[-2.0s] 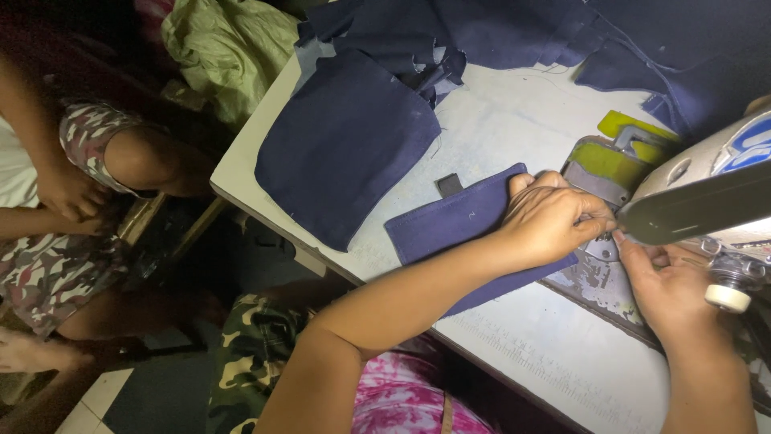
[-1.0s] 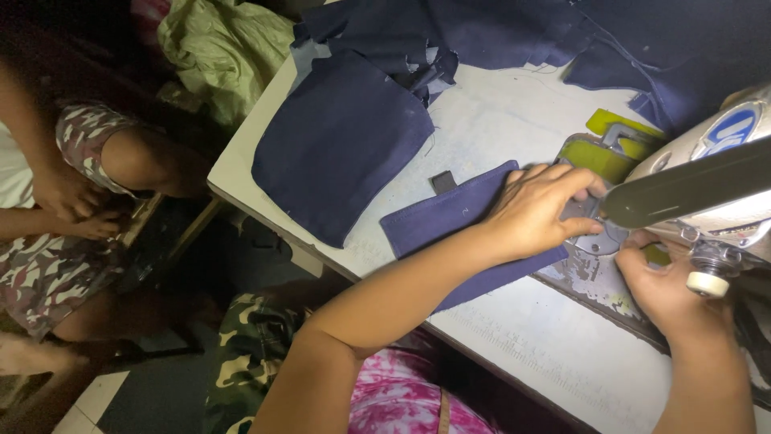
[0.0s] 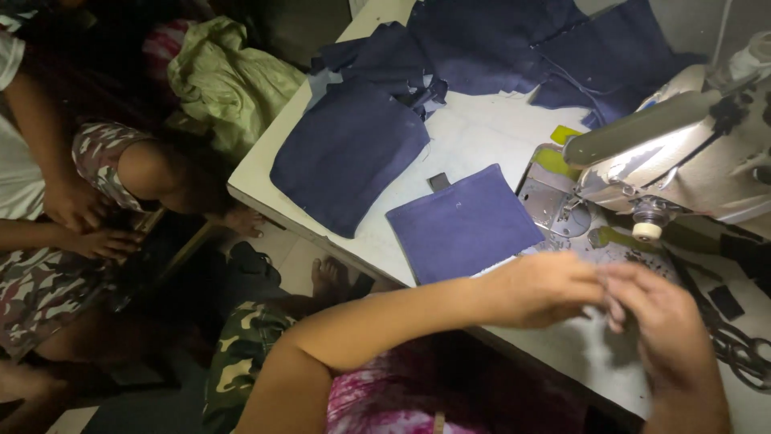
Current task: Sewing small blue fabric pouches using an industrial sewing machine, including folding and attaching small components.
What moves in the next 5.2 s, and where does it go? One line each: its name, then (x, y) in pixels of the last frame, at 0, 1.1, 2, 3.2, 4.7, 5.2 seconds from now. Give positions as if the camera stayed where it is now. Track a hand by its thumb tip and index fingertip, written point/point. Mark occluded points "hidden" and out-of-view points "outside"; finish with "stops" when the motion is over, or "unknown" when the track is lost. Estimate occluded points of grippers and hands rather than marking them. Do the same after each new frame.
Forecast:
metal scissors: (720, 328) (597, 293) hidden hidden hidden hidden
left hand: (592, 315)/(604, 309) (527, 247)/(528, 243) (561, 197)/(571, 207) stops
right hand: (610, 285)/(597, 276) (558, 283)/(585, 306) (683, 252)/(692, 257) (681, 186)/(648, 165) (614, 189)/(625, 184) (615, 189)/(624, 184)

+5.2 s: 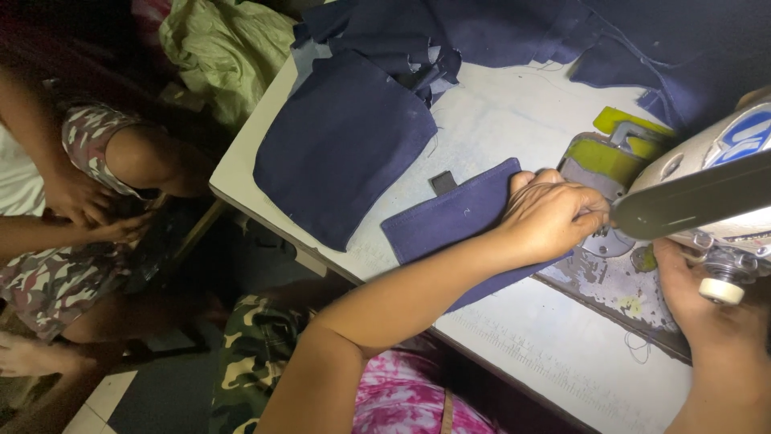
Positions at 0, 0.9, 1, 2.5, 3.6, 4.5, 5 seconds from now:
left hand: (603, 215)/(604, 225) (601, 216)/(606, 224) (600, 215)/(608, 221) (598, 214)/(604, 222) (604, 216)/(609, 224) (585, 171)/(593, 179) (550, 125)/(562, 113)
right hand: (675, 212)/(689, 199) (677, 208)/(685, 198) (748, 209)/(706, 186) (674, 222)/(678, 222) (627, 243)/(635, 267) (762, 231)/(730, 195) (721, 249)/(758, 253)

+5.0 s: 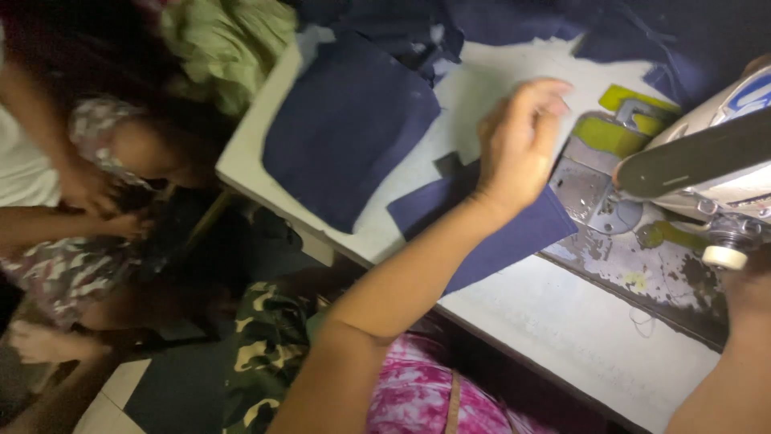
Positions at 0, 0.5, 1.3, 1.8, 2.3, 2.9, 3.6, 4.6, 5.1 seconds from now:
blue fabric flap with black tab: (496, 239) (496, 239) (615, 292) (654, 358) (529, 294) (522, 291) (509, 285) (472, 177) (462, 199)
navy pouch panel with rounded corners: (347, 127) (347, 127) (413, 251) (496, 288) (477, 346) (492, 338) (493, 341) (480, 263) (470, 276)
left hand: (551, 104)/(563, 92) (300, 171)/(316, 165) (445, 309)/(460, 251) (533, 331)/(558, 281) (462, 213)/(501, 216) (476, 237)/(482, 181) (464, 244)/(462, 189) (501, 260)/(511, 190) (434, 272)/(434, 217)
right hand: (727, 230)/(764, 233) (681, 236)/(684, 246) (587, 367)/(593, 320) (621, 424)/(634, 370) (532, 344)/(521, 328) (581, 311)/(604, 310) (591, 296)/(638, 262) (553, 305)/(554, 283) (496, 282)/(512, 237)

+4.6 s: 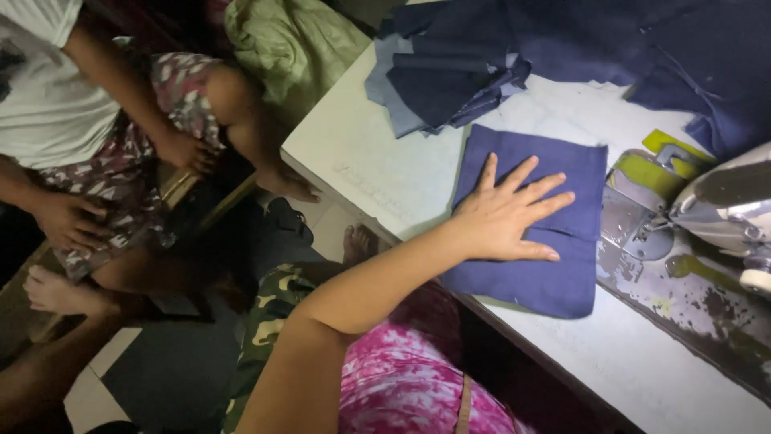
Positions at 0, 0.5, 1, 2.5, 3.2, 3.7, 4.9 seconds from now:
blue fabric flap with black tab: (536, 181) (531, 197) (529, 193) (529, 193) (527, 188) stops
tan measuring tape: (464, 405) (464, 405) (464, 405) (543, 276) (523, 256) (520, 248) (544, 273)
left hand: (554, 258)/(571, 197) (497, 257)/(502, 209) (474, 287)/(492, 278) (522, 226)/(534, 227) (511, 242)/(513, 240) (503, 246)/(523, 240) (516, 239)/(517, 238)
right hand: (613, 294)/(615, 276) (554, 273)/(571, 237) (526, 382)/(545, 386) (551, 299)/(546, 298) (531, 276)/(537, 261) (525, 275)/(530, 258) (533, 339)/(522, 304)

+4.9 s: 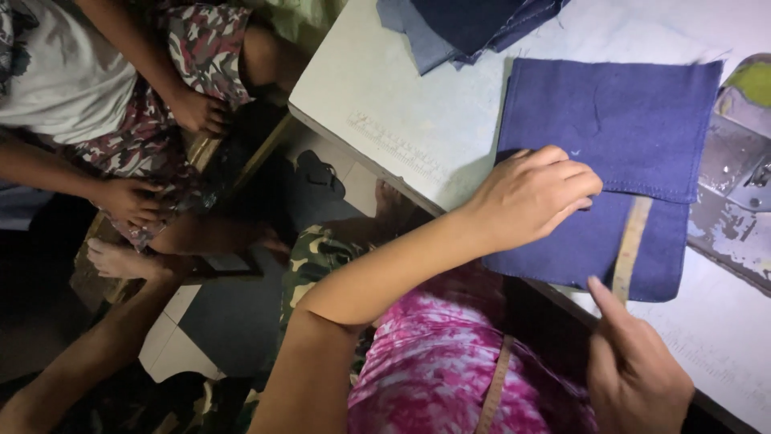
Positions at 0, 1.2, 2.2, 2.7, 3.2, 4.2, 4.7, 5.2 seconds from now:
tan measuring tape: (628, 251) (597, 238) (591, 265) (587, 268) (587, 267) (590, 259) stops
left hand: (584, 200)/(586, 199) (569, 183)/(595, 193) (598, 232)/(586, 202) (595, 250)/(583, 201) (593, 251)/(591, 205) (590, 281)/(590, 205) (589, 280)/(590, 203) (561, 187)/(595, 177)
right hand: (605, 325)/(592, 284) (592, 307)/(595, 262) (577, 344)/(558, 319) (572, 343)/(553, 318) (571, 342)/(553, 317) (587, 316)/(589, 292) (602, 310)/(593, 291) (632, 317)/(594, 288)

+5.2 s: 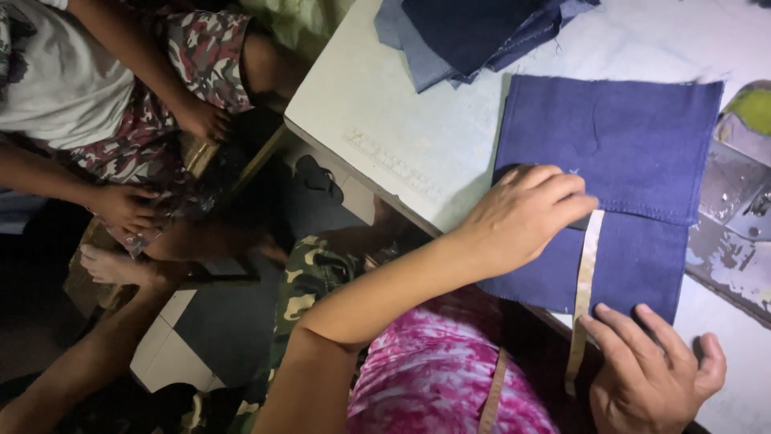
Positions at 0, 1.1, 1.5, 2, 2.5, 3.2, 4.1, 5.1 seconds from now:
blue fabric flap with black tab: (606, 147) (603, 149) (604, 150) (601, 157) (667, 236) (661, 232) (621, 230) (717, 148)
navy pouch panel with rounded corners: (602, 247) (602, 247) (602, 247) (597, 259) (619, 341) (593, 332) (588, 326) (667, 264)
tan measuring tape: (584, 283) (584, 283) (584, 283) (576, 296) outside stops
left hand: (557, 212)/(592, 203) (559, 198)/(580, 203) (557, 198)/(585, 199) (562, 228)/(593, 207) (590, 298)/(635, 284) (535, 190)/(545, 157) (647, 259)/(707, 237) outside
right hand: (628, 348)/(589, 316) (623, 339)/(587, 321) (629, 341)/(587, 322) (575, 342)/(583, 346) (756, 422)/(757, 387) (643, 337)/(660, 297) (681, 359)/(678, 310) outside

